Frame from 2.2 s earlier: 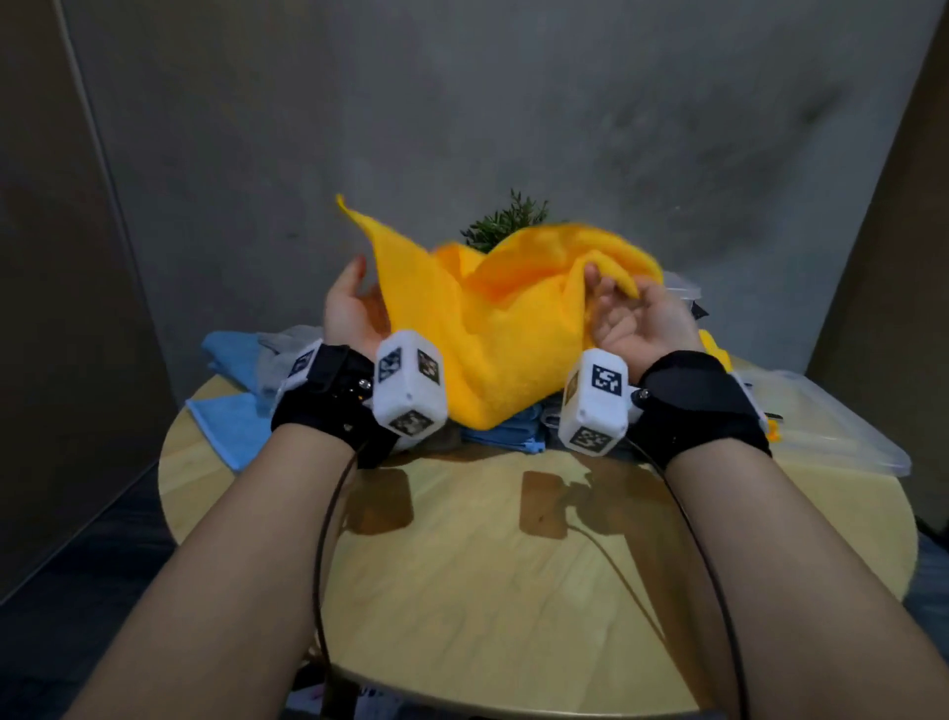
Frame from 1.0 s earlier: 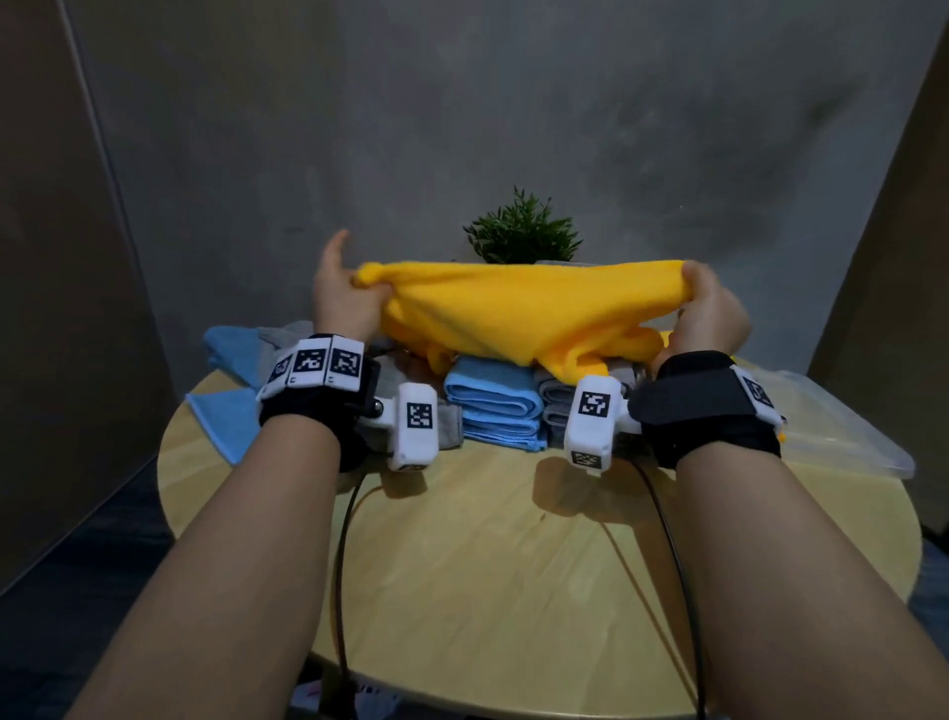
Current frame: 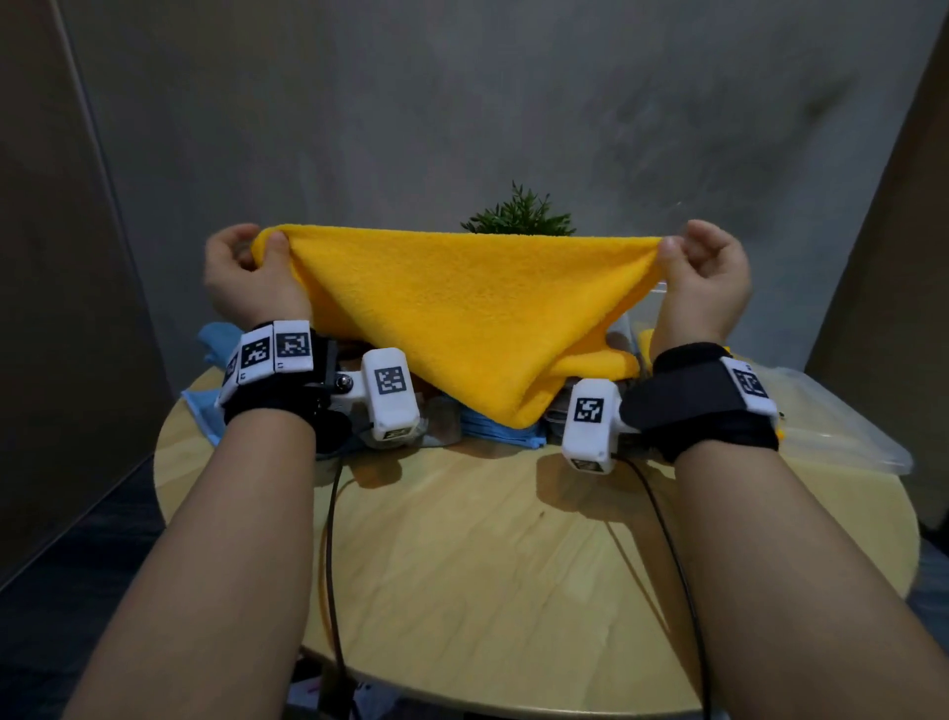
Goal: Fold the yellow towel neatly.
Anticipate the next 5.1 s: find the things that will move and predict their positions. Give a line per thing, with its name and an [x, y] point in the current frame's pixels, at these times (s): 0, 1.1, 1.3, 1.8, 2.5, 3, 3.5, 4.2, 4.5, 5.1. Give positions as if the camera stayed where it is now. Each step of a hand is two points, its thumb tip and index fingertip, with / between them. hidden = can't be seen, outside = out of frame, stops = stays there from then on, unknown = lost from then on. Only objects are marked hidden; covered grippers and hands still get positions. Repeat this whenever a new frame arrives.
yellow towel: [477, 304] [485, 258] [486, 225] [494, 287] [497, 339] [496, 347] [531, 345] [500, 351] [494, 351] [490, 354]
left hand: [271, 231]/[250, 222] [277, 199]/[282, 200] [305, 194]/[292, 188] [309, 222]/[302, 210] [340, 278]/[324, 318] [350, 334]/[387, 305] [477, 364]/[530, 320] [430, 328]/[414, 294] [388, 310]/[398, 292] [393, 334]/[412, 344]
right hand: [660, 247]/[691, 226] [682, 230]/[672, 222] [707, 198]/[700, 200] [665, 252]/[691, 228] [622, 286]/[633, 310] [618, 334]/[611, 299] [580, 311]/[577, 306] [541, 339]/[548, 340] [544, 339]/[548, 323] [547, 342]/[546, 329]

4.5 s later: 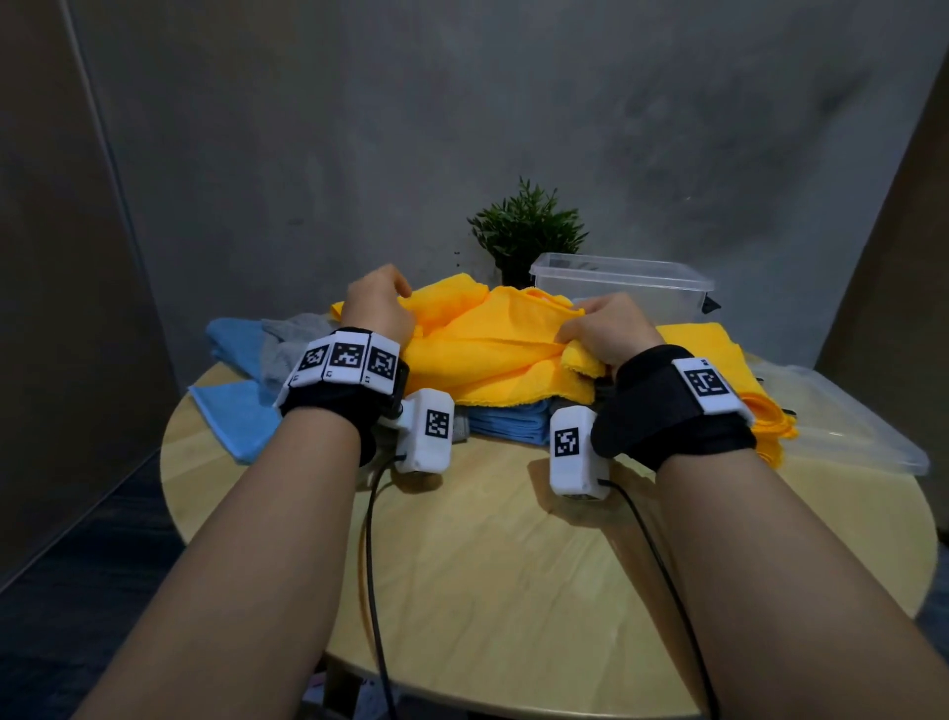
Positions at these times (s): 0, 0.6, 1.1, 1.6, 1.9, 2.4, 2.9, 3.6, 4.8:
yellow towel: [501, 347] [497, 350] [488, 351] [493, 349] [483, 341] [500, 344] [504, 341] [506, 343] [490, 328]
left hand: [394, 305]/[404, 287] [399, 330]/[418, 340] [396, 300]/[395, 304] [402, 347]/[410, 344] [389, 260]/[389, 269] [472, 254]/[486, 277] [525, 292]/[497, 267] [506, 301]/[506, 300] [424, 234]/[417, 222]
right hand: [552, 336]/[555, 320] [554, 339]/[553, 325] [553, 337]/[552, 328] [548, 338]/[551, 321] [551, 338]/[551, 324] [510, 280]/[515, 311] [512, 262]/[495, 300] [510, 258]/[505, 303] [537, 274]/[524, 240]

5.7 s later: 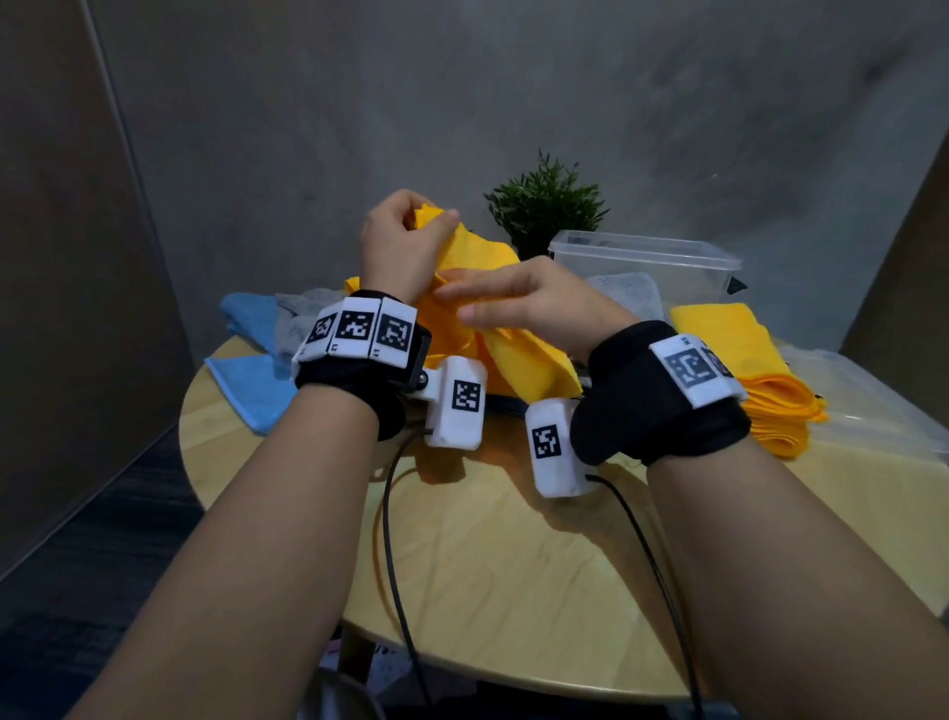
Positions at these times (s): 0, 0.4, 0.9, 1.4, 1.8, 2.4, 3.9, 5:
yellow towel: [489, 297] [492, 281] [509, 219] [516, 338] [516, 312] [518, 291] [520, 333] [504, 279]
left hand: [459, 205]/[440, 220] [485, 195]/[463, 184] [414, 120]/[388, 122] [463, 304]/[451, 296] [459, 261]/[447, 244] [465, 215]/[420, 219] [498, 228]/[484, 200] [442, 201]/[430, 180]
right hand: [459, 314]/[432, 295] [565, 267]/[574, 239] [594, 187]/[530, 204] [542, 323]/[559, 258] [555, 297]/[569, 247] [615, 219]/[610, 206] [531, 239]/[510, 212] [602, 212]/[613, 197]

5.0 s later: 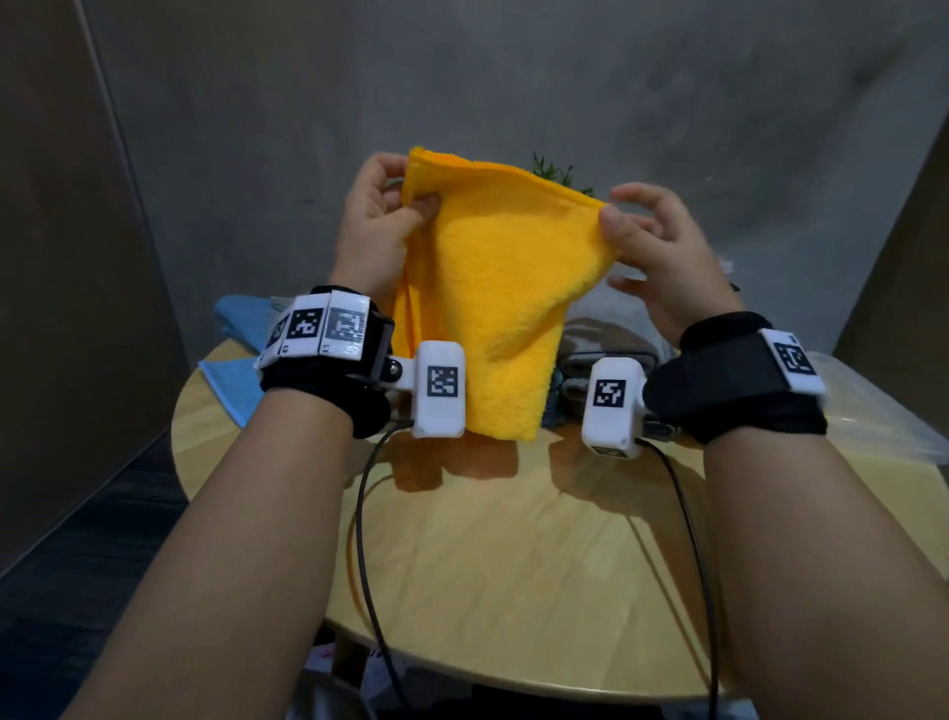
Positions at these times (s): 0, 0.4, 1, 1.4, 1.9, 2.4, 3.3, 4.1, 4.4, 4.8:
yellow towel: [497, 282] [505, 266] [517, 263] [536, 337] [539, 264] [541, 310] [547, 345] [517, 305] [509, 283] [509, 281]
left hand: [435, 205]/[422, 183] [415, 182]/[397, 155] [423, 207]/[408, 191] [473, 294]/[442, 304] [472, 266]/[486, 227] [453, 317]/[465, 249] [475, 292]/[462, 287] [498, 309]/[491, 214] [510, 299]/[500, 198] [526, 266]/[538, 246]
right hand: [593, 216]/[604, 200] [564, 222]/[609, 203] [601, 234]/[642, 178] [598, 285]/[587, 273] [614, 247]/[615, 215] [594, 311]/[596, 252] [589, 294]/[605, 290] [548, 280]/[534, 189] [522, 295]/[504, 187] [494, 314]/[497, 179]

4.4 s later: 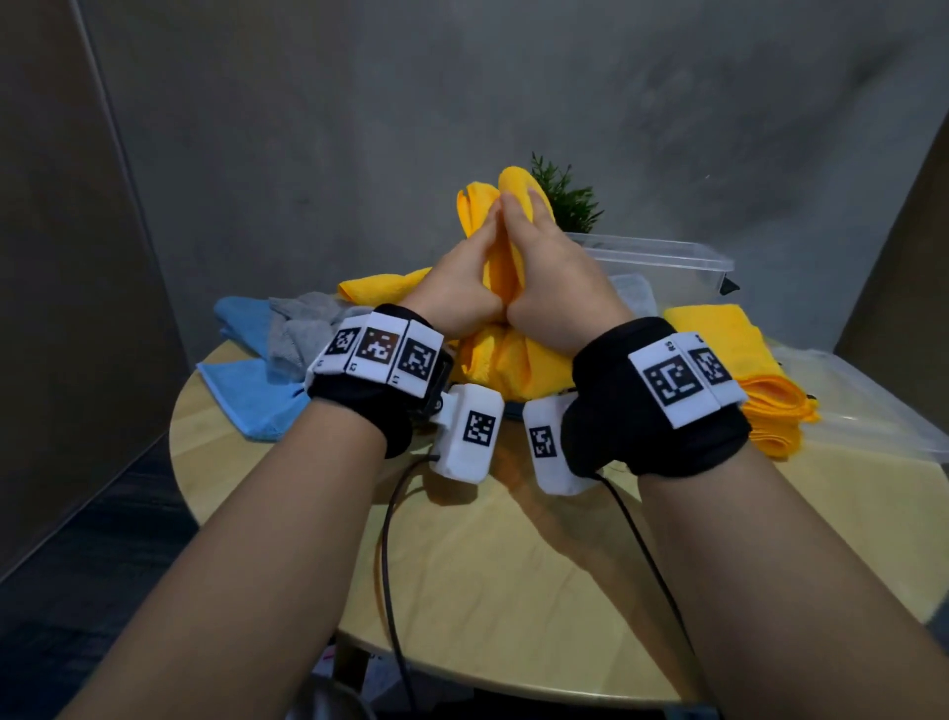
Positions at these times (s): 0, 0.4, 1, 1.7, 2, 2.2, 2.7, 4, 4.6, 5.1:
yellow towel: [507, 282] [507, 280] [440, 211] [488, 211] [505, 220] [512, 247] [531, 240] [517, 331] [521, 335] [523, 337]
left hand: [508, 299]/[498, 197] [524, 265]/[537, 246] [406, 184]/[411, 195] [420, 170]/[450, 194] [435, 161]/[444, 194] [461, 231]/[400, 175] [406, 191]/[458, 235] [448, 279]/[441, 278] [450, 282]/[448, 283] [452, 302]/[415, 259]
right hand: [521, 294]/[502, 186] [493, 313]/[495, 178] [443, 269]/[501, 194] [530, 212]/[546, 203] [556, 204]/[555, 217] [571, 220]/[573, 225] [581, 254]/[600, 195] [550, 298]/[568, 308] [574, 308]/[581, 305] [581, 310]/[594, 284]

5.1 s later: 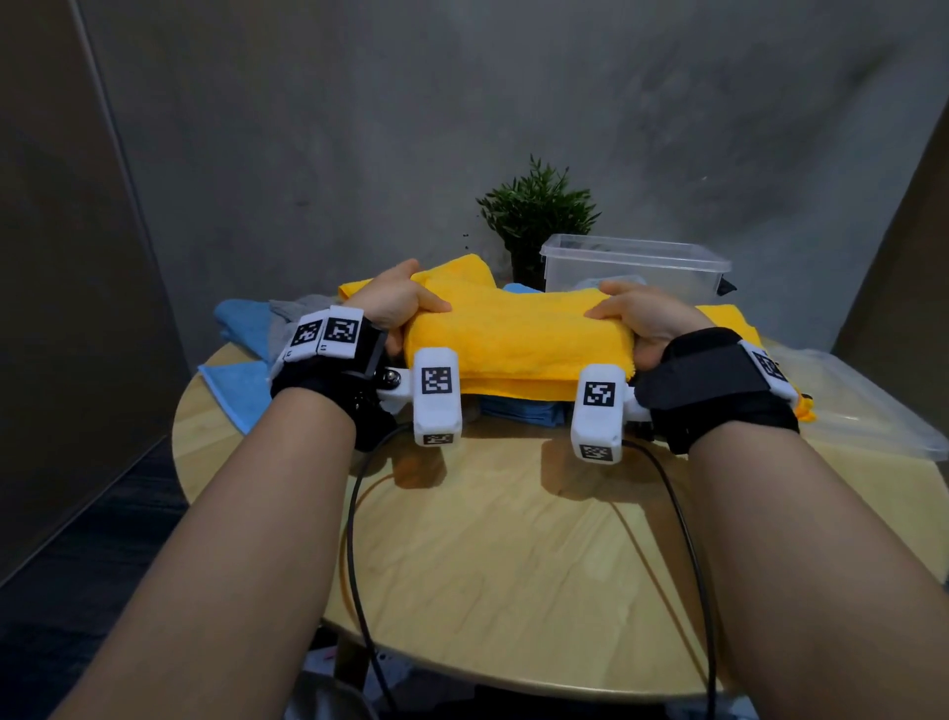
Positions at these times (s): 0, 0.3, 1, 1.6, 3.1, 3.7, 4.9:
yellow towel: [522, 338] [530, 286] [524, 279] [540, 282] [513, 274] [532, 238] [726, 332]
left hand: [452, 304]/[414, 261] [434, 248]/[416, 198] [431, 238]/[443, 213] [490, 307]/[462, 227] [514, 225]/[525, 203] [475, 215]/[450, 197] [727, 339]/[720, 307]
right hand: [579, 311]/[592, 286] [611, 246]/[628, 193] [610, 265]/[618, 269] [625, 245]/[603, 235] [560, 176]/[586, 165] [546, 186]/[563, 215] [735, 330]/[730, 307]

